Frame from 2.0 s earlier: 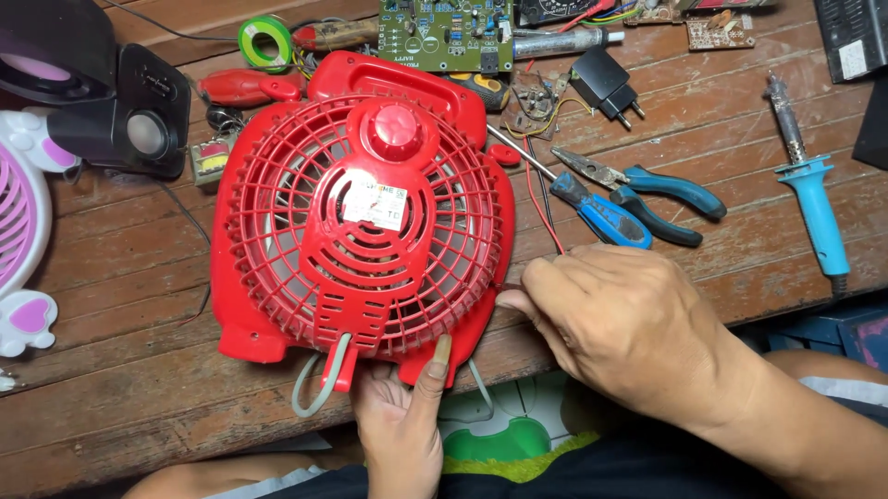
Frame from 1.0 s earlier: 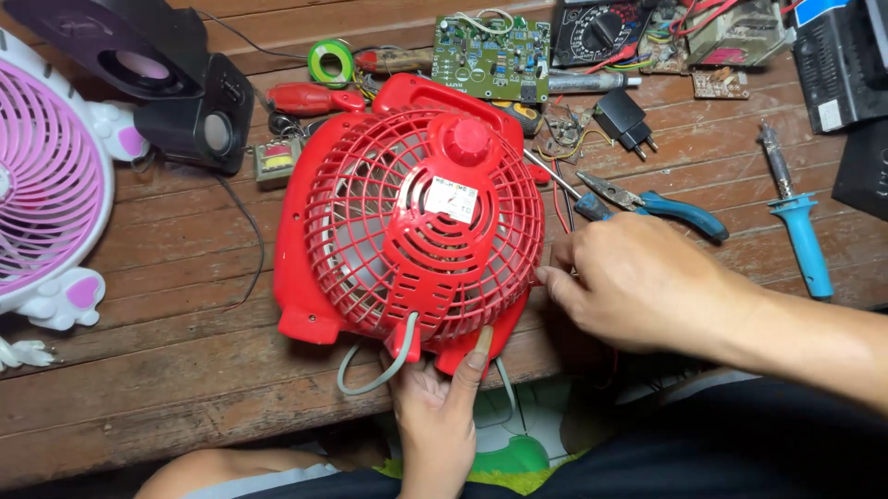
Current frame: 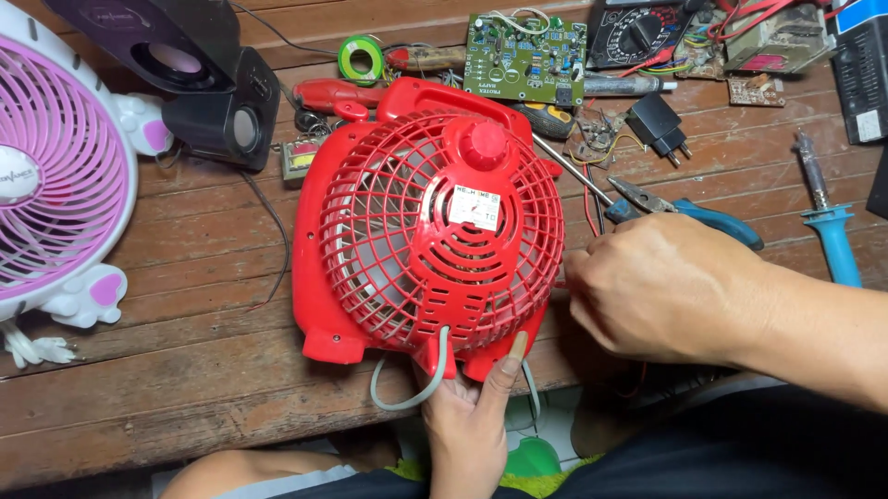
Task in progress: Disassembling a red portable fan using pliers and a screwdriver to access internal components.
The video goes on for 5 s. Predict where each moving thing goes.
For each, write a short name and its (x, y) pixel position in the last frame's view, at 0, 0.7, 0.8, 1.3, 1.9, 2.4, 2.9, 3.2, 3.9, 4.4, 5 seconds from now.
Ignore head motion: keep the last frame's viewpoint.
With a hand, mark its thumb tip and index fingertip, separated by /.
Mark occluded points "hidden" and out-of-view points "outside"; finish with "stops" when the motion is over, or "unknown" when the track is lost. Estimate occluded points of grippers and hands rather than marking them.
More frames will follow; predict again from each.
red portable fan: (430, 229) (434, 236) (435, 234) (436, 238) (438, 242) (441, 241) (435, 237) (439, 236) (444, 246) (444, 245) (438, 243)
red and black wire lead: (566, 286) (564, 286) (565, 273) (579, 280) (579, 286) (577, 279) (573, 275) (582, 254) (591, 228) (586, 214) (588, 209)
left hand: (517, 347)/(455, 298) (518, 353)/(455, 304) (517, 352)/(455, 303) (523, 353)/(460, 300) (524, 353)/(460, 299) (522, 355)/(445, 299) (505, 355)/(462, 310) (517, 362)/(504, 336) (533, 348)/(534, 330) (547, 344)/(552, 323) (538, 348)/(539, 325)
right hand: (579, 296)/(611, 292) (574, 288)/(602, 287) (580, 283)/(598, 283) (570, 290)/(604, 276) (570, 292)/(606, 278) (575, 291)/(603, 274) (564, 287)/(602, 273) (592, 261)/(605, 254) (585, 234)/(610, 223) (580, 228)/(620, 213) (609, 219)/(596, 180)

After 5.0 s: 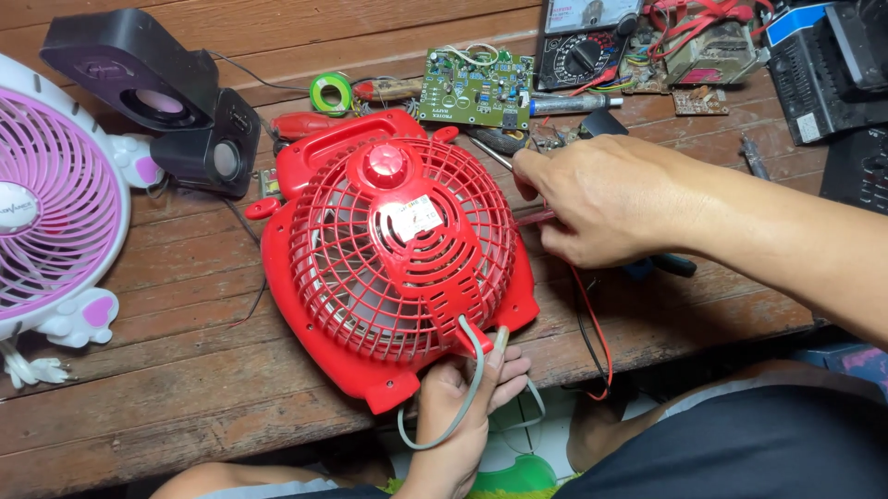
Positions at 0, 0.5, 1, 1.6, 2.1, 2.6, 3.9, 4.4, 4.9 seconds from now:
red portable fan: (395, 252) (396, 251) (395, 250) (396, 249) (397, 251) (397, 251) (392, 252) (379, 239) (375, 230)
red and black wire lead: (534, 215) (545, 197) (525, 209) (528, 216) (525, 216) (528, 205) (569, 191) (554, 261) (542, 255)
left hand: (498, 349)/(506, 330) (499, 349)/(507, 329) (499, 349)/(505, 329) (497, 349)/(504, 331) (550, 395)/(546, 383) (227, 371)/(228, 334) (271, 261)/(272, 233) (259, 278)/(259, 245) (255, 295)/(242, 252)
right hand: (553, 223)/(539, 188) (535, 209)/(553, 200) (531, 206)/(505, 175) (537, 210)/(521, 184) (536, 227)/(528, 190) (533, 208)/(527, 177) (572, 199)/(561, 194) (572, 274)/(567, 267) (559, 266)/(553, 260)

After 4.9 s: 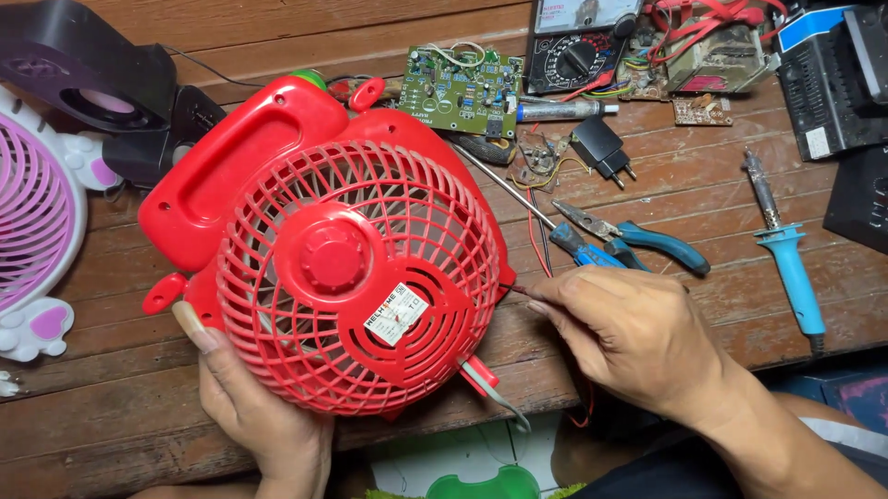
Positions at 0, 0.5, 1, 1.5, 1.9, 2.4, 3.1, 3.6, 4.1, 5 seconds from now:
red portable fan: (340, 261) (339, 259) (340, 269) (363, 293) (335, 280) (335, 278) (322, 276) (318, 275) (314, 272) (312, 270)
red and black wire lead: (524, 291) (511, 286) (517, 287) (543, 293) (525, 278) (523, 277) (515, 256) (502, 250) (493, 240) (491, 247)
left hand: (198, 335)/(194, 279) (195, 331)/(202, 276) (200, 354)/(199, 293) (255, 419)/(229, 387) (216, 397)/(219, 348) (220, 392)/(218, 345) (203, 385)/(198, 327) (198, 381)/(193, 327) (196, 375)/(185, 332) (195, 371)/(190, 320)
right hand: (542, 305)/(537, 297) (528, 301)/(516, 288) (527, 292)/(556, 300) (518, 281)/(521, 311) (558, 290)/(550, 285) (513, 260)/(543, 297) (519, 258)/(535, 262) (505, 257)/(526, 262) (503, 253)/(531, 261) (495, 244)/(511, 226)

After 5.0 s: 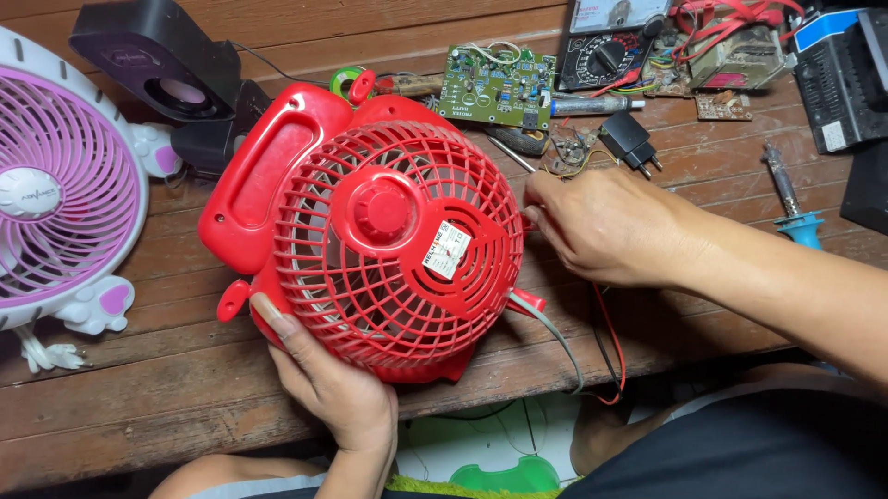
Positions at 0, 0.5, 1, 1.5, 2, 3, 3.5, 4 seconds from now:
red portable fan: (375, 236) (373, 237) (380, 237) (376, 220) (363, 222) (371, 218) stops
red and black wire lead: (530, 222) (533, 227) (537, 232) (544, 226) (548, 220) (553, 216) (551, 216) (549, 209)
left hand: (276, 321)/(261, 282) (279, 321)/(257, 291) (276, 311)/(270, 273) (281, 278)/(252, 249) stops
right hand: (535, 218)/(549, 202) (549, 234)/(534, 199) (538, 240)/(539, 202) (554, 219)/(557, 188) (561, 232)/(553, 200) (552, 224)/(556, 194) (548, 229)/(554, 193) (559, 216)/(563, 207)

